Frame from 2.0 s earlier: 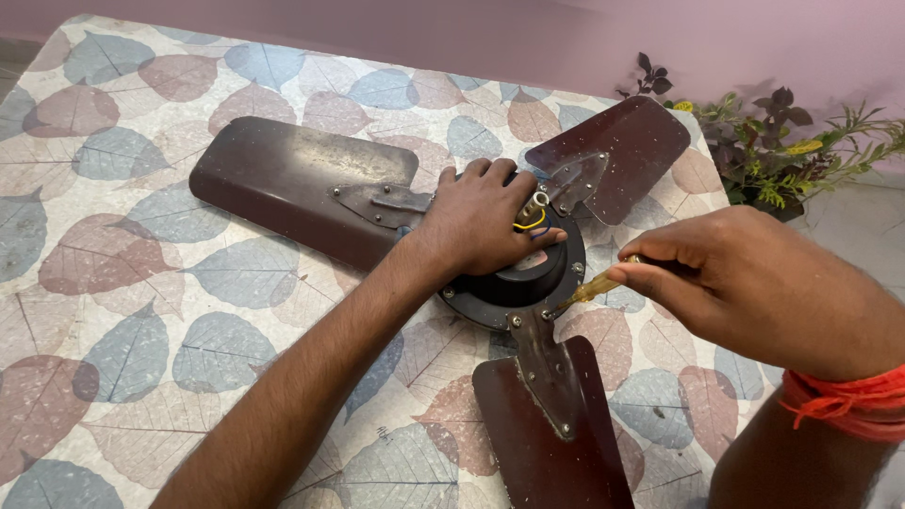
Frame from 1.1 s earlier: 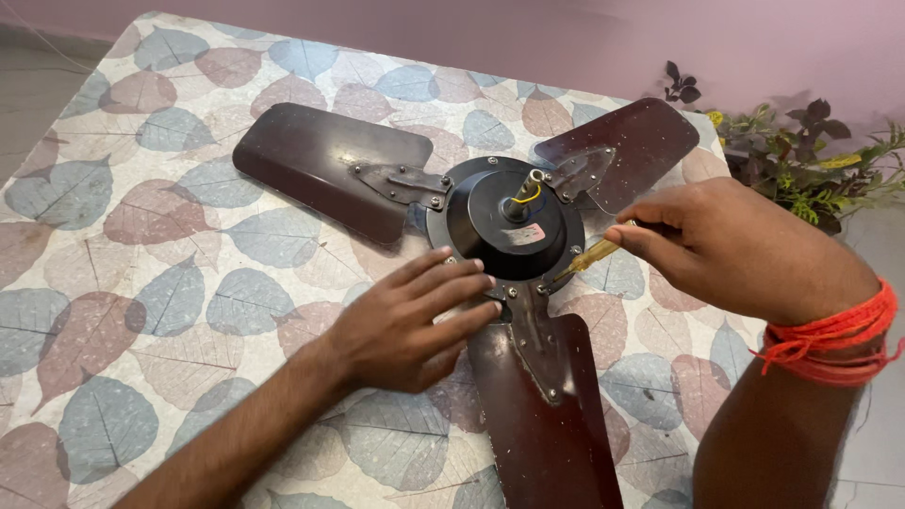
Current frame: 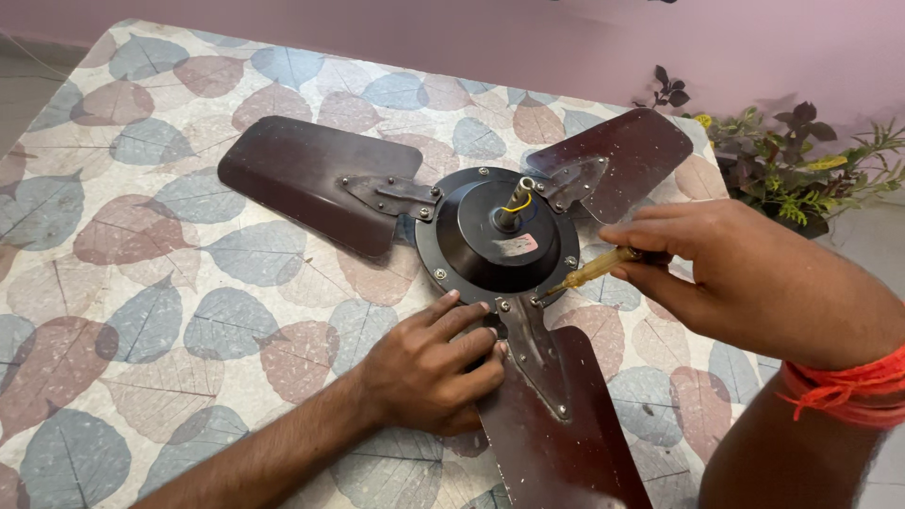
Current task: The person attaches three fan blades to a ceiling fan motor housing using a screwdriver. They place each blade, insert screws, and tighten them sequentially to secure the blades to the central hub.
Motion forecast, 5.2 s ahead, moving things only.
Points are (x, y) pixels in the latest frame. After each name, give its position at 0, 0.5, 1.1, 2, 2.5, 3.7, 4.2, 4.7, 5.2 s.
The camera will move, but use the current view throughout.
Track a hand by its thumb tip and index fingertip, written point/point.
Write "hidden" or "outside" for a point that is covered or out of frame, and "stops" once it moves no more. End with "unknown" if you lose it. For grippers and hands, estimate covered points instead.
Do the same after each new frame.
left hand: (495, 401)/(491, 359) (488, 399)/(491, 365) (482, 395)/(489, 366) (483, 398)/(492, 363) (473, 401)/(489, 366) (473, 404)/(492, 364) (474, 404)/(491, 365) (476, 401)/(493, 364) (489, 411)/(501, 359)
right hand: (615, 280)/(594, 236) (607, 265)/(615, 251) (589, 244)/(648, 275) (578, 237)/(592, 228) (595, 285)/(580, 244) (629, 228)/(666, 246) (623, 234)/(663, 255) (621, 237)/(655, 250) (625, 245)/(647, 257)

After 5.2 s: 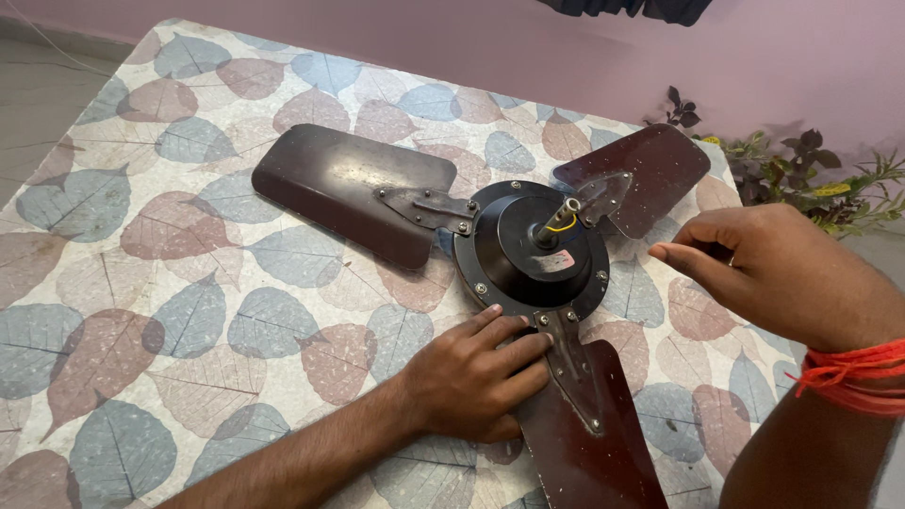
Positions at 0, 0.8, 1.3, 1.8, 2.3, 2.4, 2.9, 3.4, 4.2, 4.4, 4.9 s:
left hand: (525, 416)/(539, 366) (527, 393)/(541, 354) (511, 351)/(540, 322) (514, 348)/(542, 319) (498, 338)/(541, 316) (499, 339)/(538, 314) (517, 346)/(535, 311) (519, 346)/(535, 310) (521, 350)/(544, 312) stops
right hand: (665, 260)/(684, 273) (608, 263)/(615, 258) (601, 297)/(607, 299) (618, 285)/(621, 285) (613, 294)/(618, 291) (612, 294)/(618, 293) (607, 301)/(615, 303) (576, 330)/(588, 328) (567, 331)/(582, 333) (571, 332)/(587, 332) (575, 330)/(591, 330)

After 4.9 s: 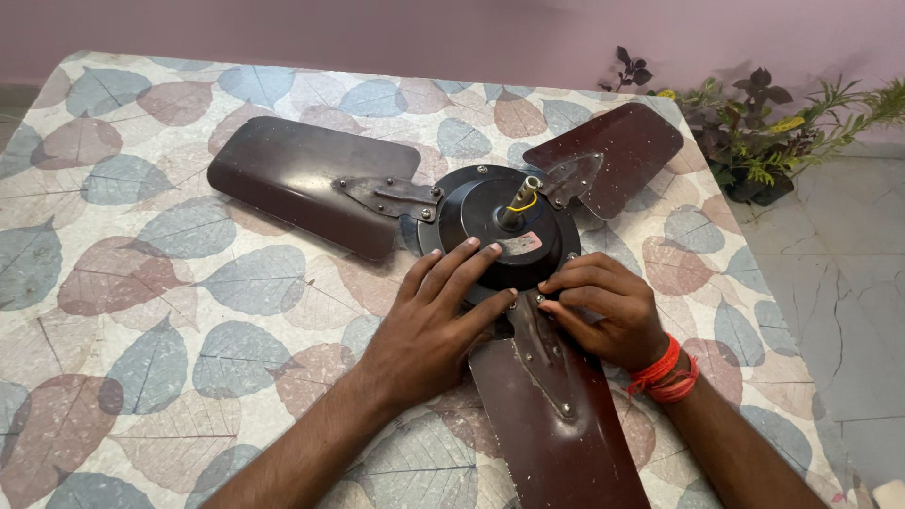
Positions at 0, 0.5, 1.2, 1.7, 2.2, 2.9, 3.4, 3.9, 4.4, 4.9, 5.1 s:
right hand: (543, 306)/(559, 304) (548, 298)/(562, 300) (593, 252)/(613, 270) (576, 262)/(591, 271) (583, 256)/(598, 270) (576, 264)/(591, 277) (540, 304)/(565, 305) (528, 343)/(542, 325) (526, 350)/(549, 329) stops

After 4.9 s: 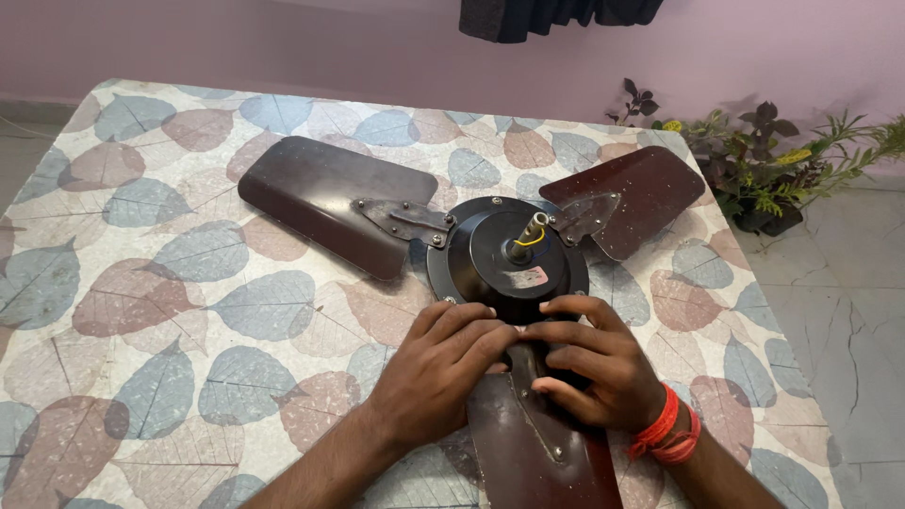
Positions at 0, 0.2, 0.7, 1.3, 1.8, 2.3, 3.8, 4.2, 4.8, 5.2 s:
right hand: (532, 387)/(558, 369) (534, 385)/(561, 369) (539, 371)/(561, 370) (539, 366)/(560, 370) (537, 370)/(558, 371) stops

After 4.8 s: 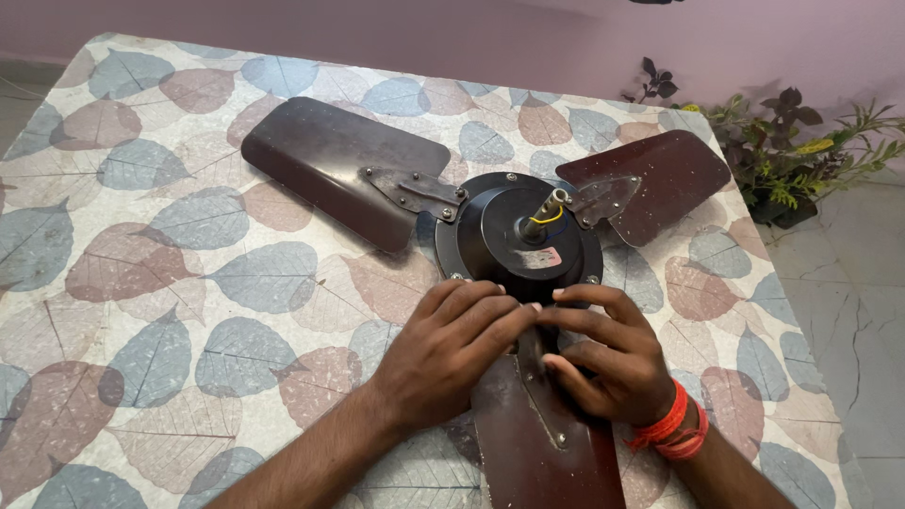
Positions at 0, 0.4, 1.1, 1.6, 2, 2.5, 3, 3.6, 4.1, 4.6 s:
right hand: (541, 356)/(564, 356) (543, 358)/(571, 356) (544, 359)/(570, 351) (546, 360)/(571, 351) (539, 356)/(575, 352) (538, 354)/(568, 349) (537, 354)/(570, 346) (540, 355)/(569, 345) (544, 354)/(577, 347) (548, 355)/(583, 350)

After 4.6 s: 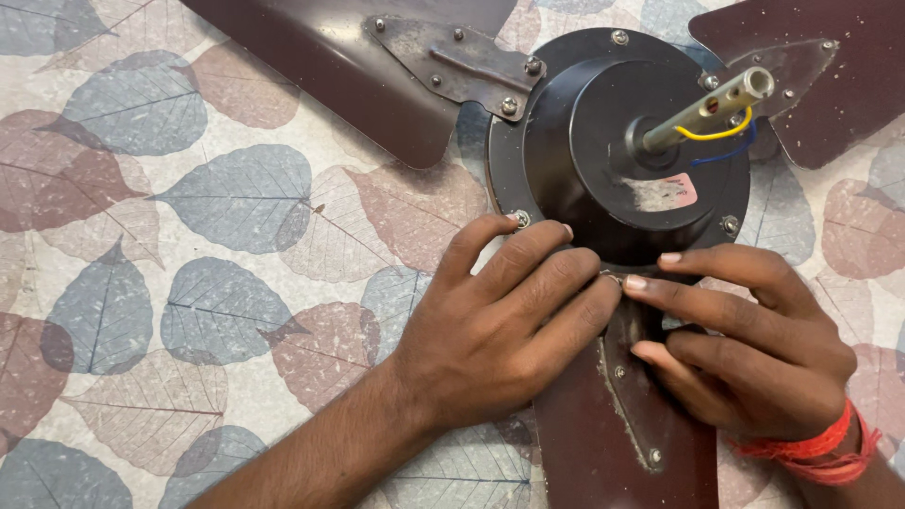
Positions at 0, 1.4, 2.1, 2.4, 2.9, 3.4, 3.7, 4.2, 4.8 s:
yellow-handled tester screwdriver: hidden (403, 294) (403, 294) (403, 294) (609, 214) outside outside (745, 229) (717, 239)
ceiling fan with three maroon blades: (618, 158) (615, 156) (601, 179) (590, 180) (580, 168) (587, 171) (601, 175) stops
left hand: (590, 310)/(604, 279) (590, 307)/(601, 279) (604, 320)/(627, 287) (581, 327)/(600, 288) (586, 327)/(618, 250) (545, 287)/(599, 240) (550, 284)/(598, 248) (565, 294)/(576, 261) (558, 305)/(578, 275)
right hand: (631, 339)/(684, 343) (623, 342)/(682, 348) (651, 356)/(728, 365) (444, 374)/(443, 344) (382, 260)/(377, 255) outside outside (745, 266)/(736, 190) (699, 281)/(685, 230)

